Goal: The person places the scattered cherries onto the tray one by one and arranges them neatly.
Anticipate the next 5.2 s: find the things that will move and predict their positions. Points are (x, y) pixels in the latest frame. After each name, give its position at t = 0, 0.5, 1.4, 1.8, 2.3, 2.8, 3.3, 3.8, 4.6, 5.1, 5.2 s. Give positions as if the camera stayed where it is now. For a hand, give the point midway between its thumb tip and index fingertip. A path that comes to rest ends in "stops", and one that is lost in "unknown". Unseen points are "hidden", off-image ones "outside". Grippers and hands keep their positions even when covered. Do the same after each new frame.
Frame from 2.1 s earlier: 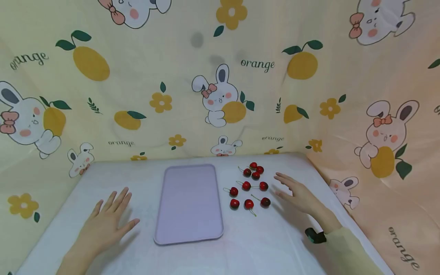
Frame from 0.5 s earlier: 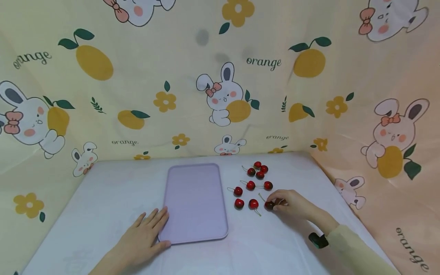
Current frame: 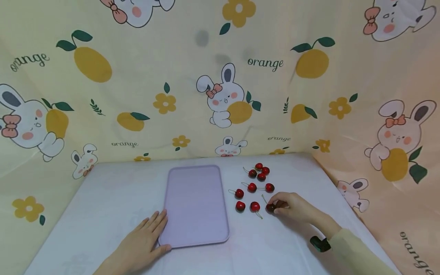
dark red cherry: (270, 208) (271, 208) (266, 196) (255, 185) (239, 175) (219, 170) (203, 169) (189, 171) (177, 178) stops
right hand: (275, 208) (275, 207) (271, 197) (260, 187) (244, 177) (224, 172) (208, 170) (193, 172) (181, 178) stops

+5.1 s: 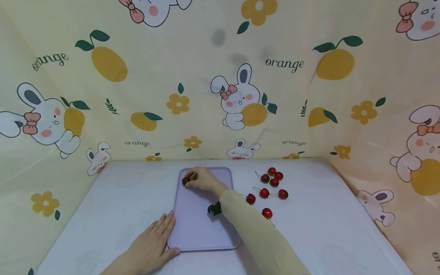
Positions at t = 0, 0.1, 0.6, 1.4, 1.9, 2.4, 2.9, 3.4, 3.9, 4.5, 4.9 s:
right hand: (189, 181) (189, 181) (189, 182) (189, 182) (196, 176) (213, 170) (236, 178) (255, 188) (267, 191) (268, 195) (268, 195)

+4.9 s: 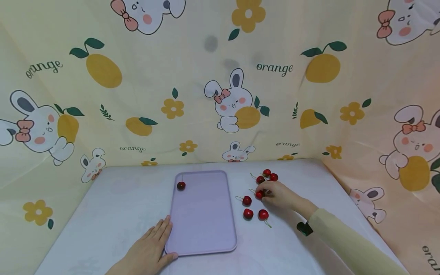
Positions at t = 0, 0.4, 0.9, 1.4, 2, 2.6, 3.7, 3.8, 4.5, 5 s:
red cherry: (259, 195) (259, 194) (255, 189) (244, 182) (227, 182) (210, 180) (193, 182) stops
right hand: (263, 196) (262, 196) (259, 190) (247, 184) (230, 183) (213, 181) (195, 183) stops

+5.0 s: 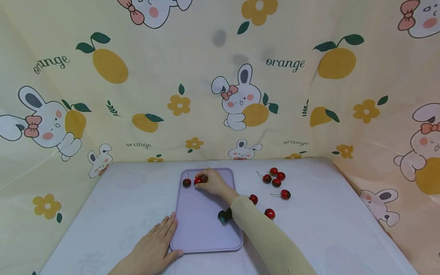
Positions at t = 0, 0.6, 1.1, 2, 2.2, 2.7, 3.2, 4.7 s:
right hand: (199, 182) (199, 182) (200, 179) (225, 174) (233, 179) (250, 191) (257, 200) (257, 201)

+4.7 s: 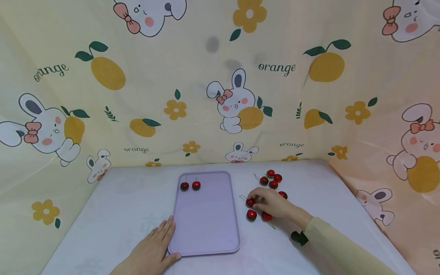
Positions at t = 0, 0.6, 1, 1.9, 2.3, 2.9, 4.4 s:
red cherry: (250, 202) (244, 196) (237, 189) (218, 182) (211, 180) (209, 180) (208, 183)
right hand: (254, 202) (248, 196) (241, 191) (222, 183) (214, 181) (212, 180) (211, 183)

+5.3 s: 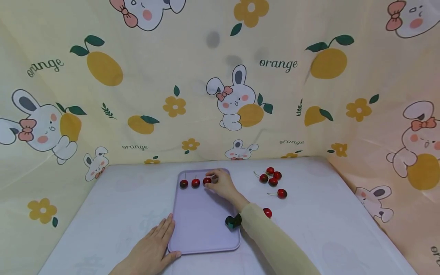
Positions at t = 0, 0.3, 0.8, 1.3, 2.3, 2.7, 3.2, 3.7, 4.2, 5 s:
red cherry: (250, 213) (250, 213) (250, 213) (250, 213) (251, 212) (252, 213) (252, 214) (250, 211) (245, 203) (232, 189)
right hand: (210, 180) (210, 178) (218, 174) (233, 179) (252, 208) (254, 214) (253, 214) (252, 211) (248, 203) (236, 190)

